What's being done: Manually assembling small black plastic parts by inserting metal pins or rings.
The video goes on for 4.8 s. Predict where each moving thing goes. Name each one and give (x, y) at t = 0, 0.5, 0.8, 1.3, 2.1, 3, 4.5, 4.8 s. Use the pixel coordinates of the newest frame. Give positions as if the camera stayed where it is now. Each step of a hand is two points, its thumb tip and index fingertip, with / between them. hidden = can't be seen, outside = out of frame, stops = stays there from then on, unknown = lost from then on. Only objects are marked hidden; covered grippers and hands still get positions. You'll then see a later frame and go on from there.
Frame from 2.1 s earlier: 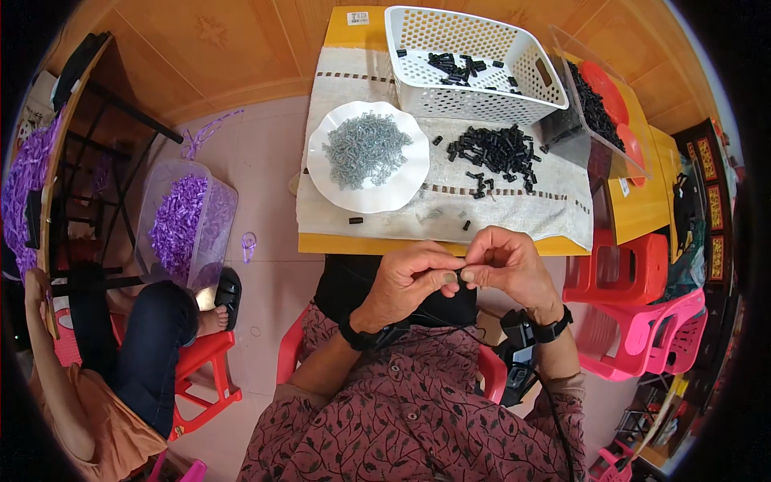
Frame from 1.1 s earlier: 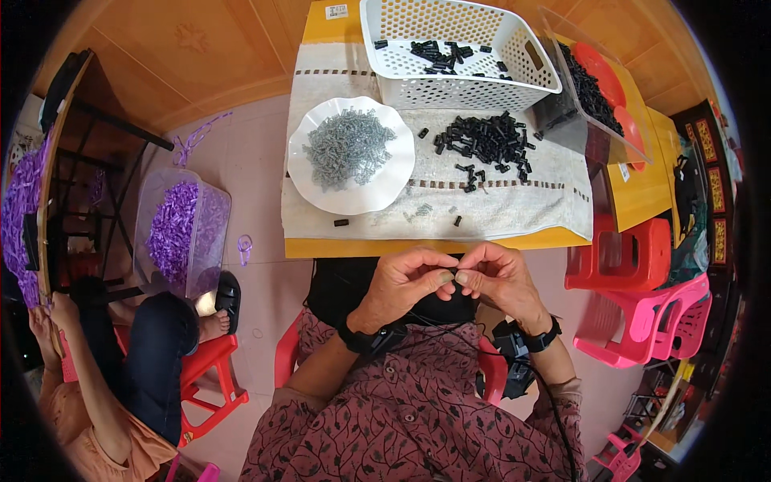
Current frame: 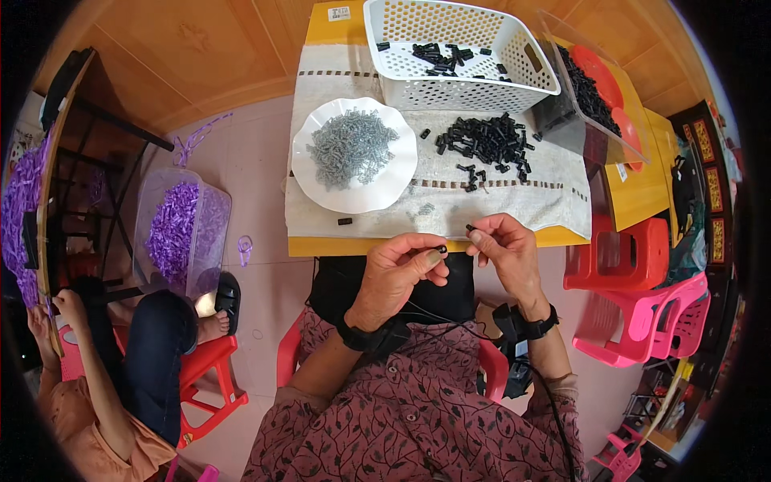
black plastic sleeve: (441, 249) (451, 253) (457, 255) (461, 259) (461, 266) (460, 266) (460, 261) (453, 239)
small black plastic plunger: (470, 228) (479, 254) (481, 259) (473, 260) (467, 266) (468, 266) (469, 262) (463, 239)
left hand: (434, 255)/(443, 241) (442, 258)/(452, 243) (448, 261)/(459, 244) (454, 266)/(462, 249) (452, 271)/(461, 261) (452, 272)/(459, 261) (452, 267)/(460, 253) (441, 254)/(448, 237)
right hand: (477, 233)/(475, 228) (484, 260)/(485, 250) (485, 267)/(488, 258) (477, 269)/(482, 261) (475, 274)/(477, 268) (474, 266)/(471, 264) (475, 260)/(467, 261) (469, 240)/(465, 237)

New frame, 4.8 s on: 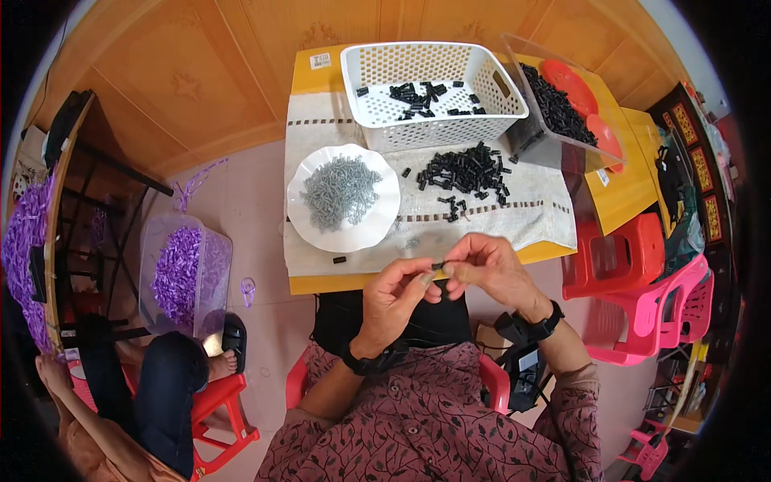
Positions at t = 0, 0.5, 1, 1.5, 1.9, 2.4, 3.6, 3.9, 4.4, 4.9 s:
black plastic sleeve: (437, 266) (453, 111) hidden hidden hidden hidden hidden hidden hidden hidden
black plastic sleeve: (453, 218) (453, 218) (453, 218) (453, 218) (452, 221) (437, 271) (421, 267) (423, 270) (419, 267) (417, 264)
left hand: (428, 281)/(433, 265) (428, 279)/(431, 265) (427, 277)/(431, 264) (426, 274)/(429, 263) (427, 277)/(431, 266) (431, 274)/(435, 263) (414, 268)/(427, 261) stops
right hand: (451, 265)/(448, 263) (466, 112)/(461, 112) (467, 215)/(463, 205) (479, 231)/(476, 225) (461, 231)/(461, 222) (449, 279)/(450, 270) (448, 245)/(450, 238) (449, 252)/(452, 247) (447, 242)/(445, 241) (444, 244)/(439, 240)

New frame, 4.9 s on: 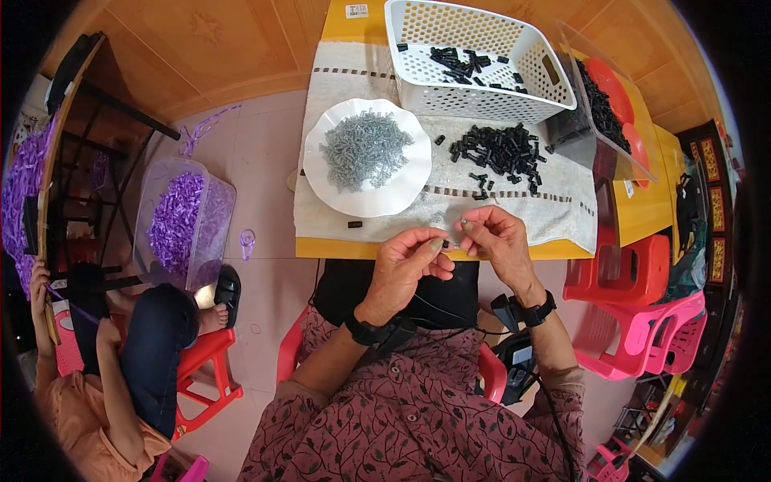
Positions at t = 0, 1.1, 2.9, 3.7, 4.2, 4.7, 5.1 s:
black plastic sleeve: (445, 243) (460, 234) hidden hidden hidden hidden hidden
small metal spring: (464, 221) (463, 233) (457, 235) hidden hidden (445, 218) hidden
left hand: (436, 242)/(447, 234) (460, 238)/(459, 238) (450, 242)/(454, 231) (449, 235)/(448, 234) (427, 223)/(429, 222) (423, 233)/(427, 224) (424, 234)/(428, 223)
right hand: (470, 224)/(465, 219) (468, 236)/(463, 234) (465, 232)/(459, 237) (459, 225)/(452, 234) (443, 217)/(430, 227) (455, 218)/(452, 224) (445, 206)/(449, 207)

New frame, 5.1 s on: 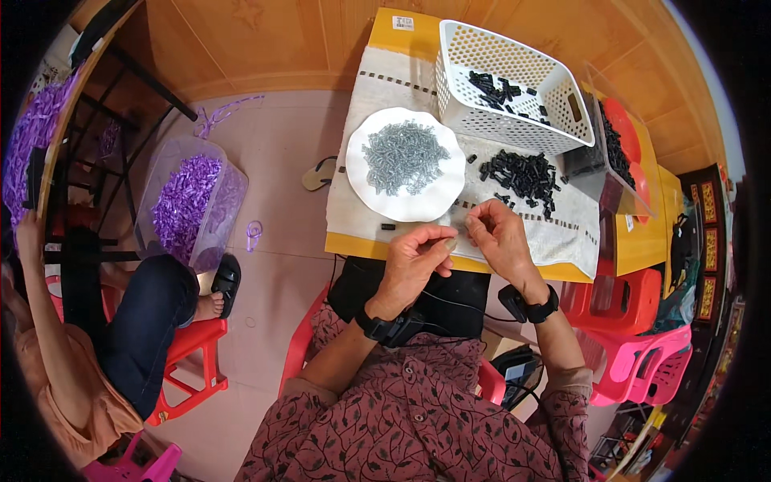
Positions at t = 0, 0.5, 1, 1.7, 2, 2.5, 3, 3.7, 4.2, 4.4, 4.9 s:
black plastic sleeve: hidden hidden hidden hidden hidden hidden (458, 241) (488, 259) (491, 269) stops
small metal spring: hidden hidden hidden hidden hidden (435, 183) (480, 217) (497, 265) stops
left hand: (451, 243)/(455, 234) (451, 245)/(455, 238) (451, 242)/(455, 237) (450, 243)/(455, 237) (449, 242)/(454, 236) (450, 244)/(455, 237) (450, 243)/(458, 233) (476, 260)/(487, 249) (481, 271)/(491, 261) stops
right hand: (471, 221)/(474, 222) (450, 193)/(444, 185) (450, 201)/(437, 194) (453, 186)/(451, 182) (433, 191)/(435, 185) (444, 188)/(450, 183) (492, 220)/(482, 216) (506, 269)/(505, 261) (502, 276)/(503, 269) (503, 277)/(506, 272) (504, 275)/(502, 268)

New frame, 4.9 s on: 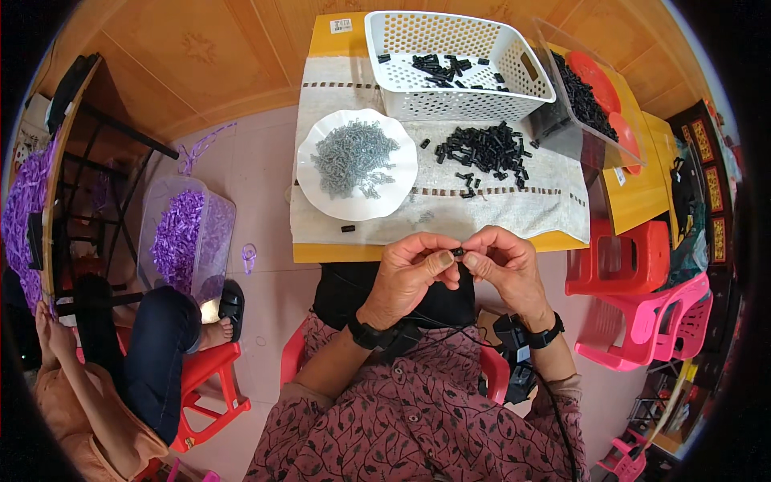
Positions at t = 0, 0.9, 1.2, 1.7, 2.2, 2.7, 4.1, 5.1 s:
black plastic sleeve: (458, 252) (460, 255) (460, 252) (460, 253) (460, 254) (452, 245) (474, 234) (474, 242)
small black plastic plunger: hidden hidden hidden hidden hidden hidden (496, 230) (483, 242)
left hand: (444, 257)/(455, 243) (449, 255)/(460, 245) (446, 253)/(460, 243) (451, 259)/(460, 247) (453, 260)/(460, 246) (445, 252)/(452, 242) (463, 235)/(472, 229) (466, 245)/(472, 238)
right hand: (470, 257)/(468, 249) (475, 263)/(471, 252) (475, 260)/(471, 250) (472, 262)/(468, 255) (470, 261)/(466, 256) (478, 222)/(478, 223) (503, 234)/(500, 222) (487, 249)/(489, 243)

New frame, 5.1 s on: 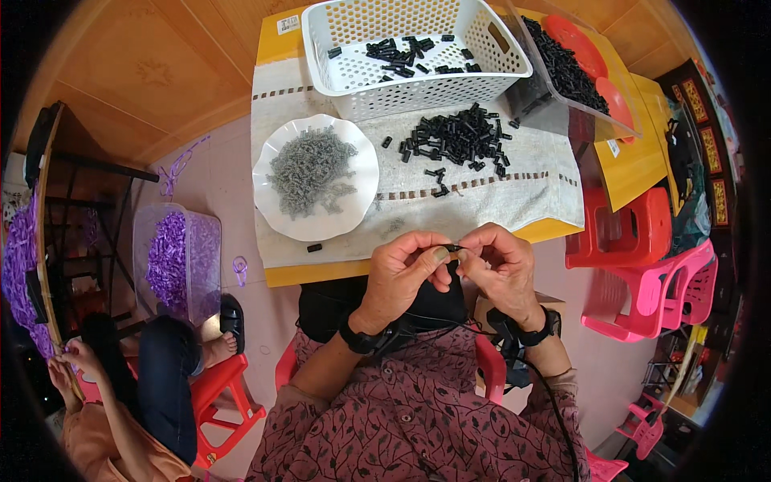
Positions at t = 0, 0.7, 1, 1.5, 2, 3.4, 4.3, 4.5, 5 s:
black plastic sleeve: (449, 248) (451, 254) (452, 253) (453, 255) (452, 258) stops
small black plastic plunger: (459, 248) (459, 254) (460, 254) (459, 255) (457, 258) stops
left hand: (440, 253)/(448, 243) (441, 255)/(451, 251) (439, 253)/(450, 248) (444, 257)/(452, 249) (444, 260)/(450, 255) (442, 273)/(448, 260) (440, 270)/(447, 260) (440, 268)/(448, 259) (437, 264)/(449, 253)
right hand: (464, 255)/(466, 248) (465, 260)/(467, 253) (469, 259)/(472, 254) (465, 262)/(469, 257) (466, 263)/(469, 262) (474, 257)/(462, 262) stops

